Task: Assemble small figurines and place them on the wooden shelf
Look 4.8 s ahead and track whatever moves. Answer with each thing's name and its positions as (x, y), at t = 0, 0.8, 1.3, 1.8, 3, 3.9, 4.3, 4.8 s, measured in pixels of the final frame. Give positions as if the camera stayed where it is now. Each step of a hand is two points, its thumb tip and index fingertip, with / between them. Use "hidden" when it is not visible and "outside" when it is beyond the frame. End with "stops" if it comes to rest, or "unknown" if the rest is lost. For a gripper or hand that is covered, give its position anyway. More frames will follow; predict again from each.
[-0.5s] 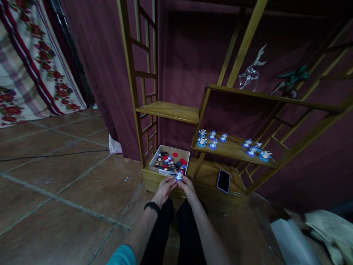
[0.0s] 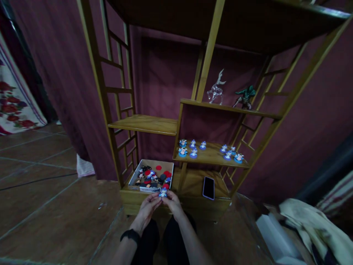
white and blue figurine on a round base: (163, 192) (167, 194) (208, 156) stops
left hand: (161, 199)/(159, 194) (164, 200)/(162, 195) (161, 197)/(160, 193) (160, 197)/(160, 194) (159, 197)/(159, 193) (147, 197)/(146, 194) (142, 187)/(139, 184) (143, 179)/(141, 176)
right hand: (162, 197)/(162, 193) (165, 196)/(166, 193) (207, 158)/(207, 156) (205, 156)/(205, 155) (204, 159)/(205, 150) (195, 186)/(192, 182) (164, 182)/(159, 177) (152, 176)/(146, 173)

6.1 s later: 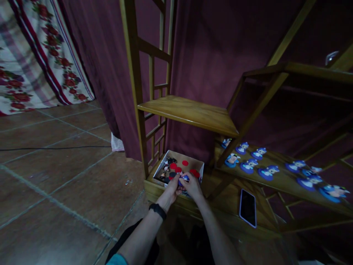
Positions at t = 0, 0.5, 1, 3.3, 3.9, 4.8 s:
round blue figurine base: (185, 178) (172, 173) (171, 173) hidden (181, 175) (182, 175)
left hand: (180, 174)/(182, 180) (168, 168)/(176, 170) (172, 172)/(171, 171) unknown
right hand: (181, 180)/(181, 178) (189, 171)/(189, 171) (184, 171)/(185, 172) (192, 169)/(192, 168) (188, 173)/(189, 171) (188, 172)/(189, 171)

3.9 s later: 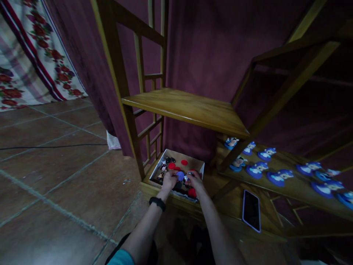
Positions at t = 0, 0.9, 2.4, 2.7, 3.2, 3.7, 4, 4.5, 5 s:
small white and blue figurine: (186, 178) (186, 177) (186, 172) stops

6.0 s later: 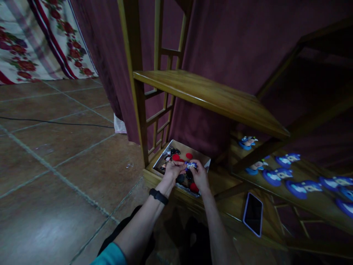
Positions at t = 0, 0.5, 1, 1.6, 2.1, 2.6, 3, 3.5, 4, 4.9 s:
round blue figurine base: (187, 166) (188, 166) (189, 169) (187, 220) (189, 234) (191, 236) (191, 237) (190, 220) (188, 219) (186, 223)
small white and blue figurine: (192, 165) (193, 165) (192, 167) (188, 211) (190, 226) (191, 229) (192, 228) (190, 216) (190, 212) (187, 214)
left hand: (189, 165)/(186, 165) (189, 166)/(187, 165) (188, 170)/(186, 168) (186, 217)/(183, 211) (188, 232)/(183, 225) (189, 240)/(188, 220) (189, 237)/(188, 218) (188, 225)/(186, 217) (187, 222)/(186, 216) (186, 222)/(186, 213)
right hand: (192, 167)/(190, 162) (192, 167)/(191, 162) (191, 173)/(193, 162) (193, 221)/(191, 211) (193, 241)/(193, 227) (197, 244)/(195, 229) (198, 239)/(198, 224) (191, 227)/(191, 211) (191, 219)/(192, 213) (191, 222)/(189, 212)

